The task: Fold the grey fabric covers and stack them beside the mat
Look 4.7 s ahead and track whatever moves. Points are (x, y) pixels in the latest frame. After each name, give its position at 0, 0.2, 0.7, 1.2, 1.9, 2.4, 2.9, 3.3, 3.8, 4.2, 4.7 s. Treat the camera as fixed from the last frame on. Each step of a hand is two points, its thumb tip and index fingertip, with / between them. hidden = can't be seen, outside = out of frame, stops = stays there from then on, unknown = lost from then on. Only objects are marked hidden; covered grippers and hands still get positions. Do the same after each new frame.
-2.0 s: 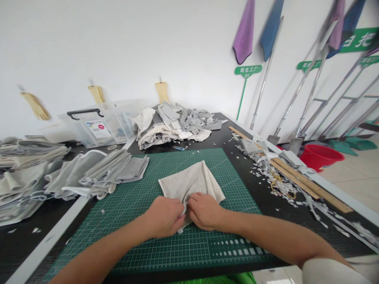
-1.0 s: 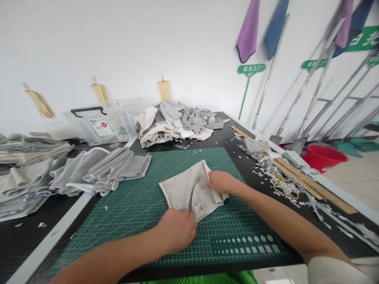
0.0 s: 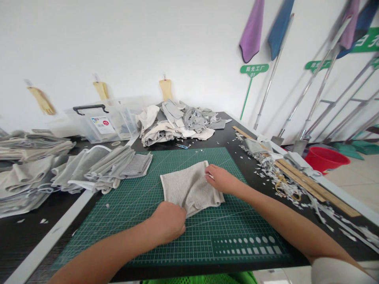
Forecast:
right hand: (207, 176)/(206, 176) (201, 187)/(198, 184) (206, 182)/(207, 184) (205, 177)/(205, 181) (200, 205)/(202, 206) (199, 206)/(202, 207) (206, 190)/(206, 192) (211, 187)/(211, 189) (208, 188)/(210, 190) (209, 188)/(210, 190) (211, 184)/(213, 186)

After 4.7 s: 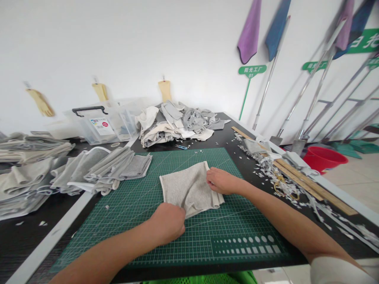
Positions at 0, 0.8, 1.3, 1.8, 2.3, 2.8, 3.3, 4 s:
left hand: (183, 222)/(179, 220) (182, 222)/(180, 220) (182, 221)/(180, 219) (183, 221)/(180, 220) (184, 191)/(181, 188) (180, 191)/(177, 177) (177, 186)/(171, 174) unknown
right hand: (210, 184)/(212, 186) (241, 158)/(240, 160) (243, 159)/(246, 161) (238, 153)/(239, 153) (205, 176)/(201, 170) (208, 176)/(204, 168) (209, 167)/(206, 163) (208, 163)/(208, 166)

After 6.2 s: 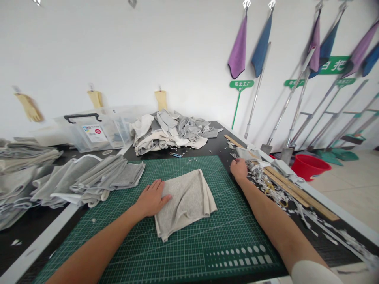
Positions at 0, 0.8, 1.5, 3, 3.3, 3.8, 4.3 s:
light grey fabric cover: (185, 203) (185, 203) (186, 203) (187, 205) (182, 200) (180, 199) (178, 207)
left hand: (170, 196)/(165, 182) (169, 192)/(168, 184) (165, 187)/(152, 179) (159, 191)/(160, 192) (157, 181)/(156, 182) (155, 176)/(151, 177) (160, 178)/(158, 177)
right hand: (234, 161)/(235, 160) (217, 166)/(218, 168) (198, 178)/(203, 180) (203, 170)/(201, 161) (202, 169)/(199, 167) (205, 172)/(199, 169) (202, 177)/(197, 175)

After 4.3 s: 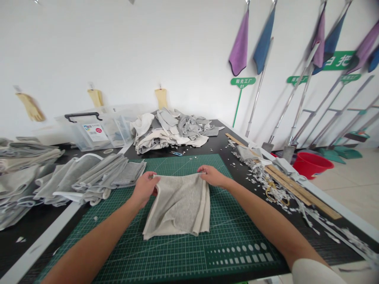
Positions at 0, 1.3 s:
light grey fabric cover: (179, 206) (185, 220)
left hand: (161, 177)/(159, 176) (187, 183)/(185, 179)
right hand: (202, 176)/(198, 173) (188, 181)/(187, 181)

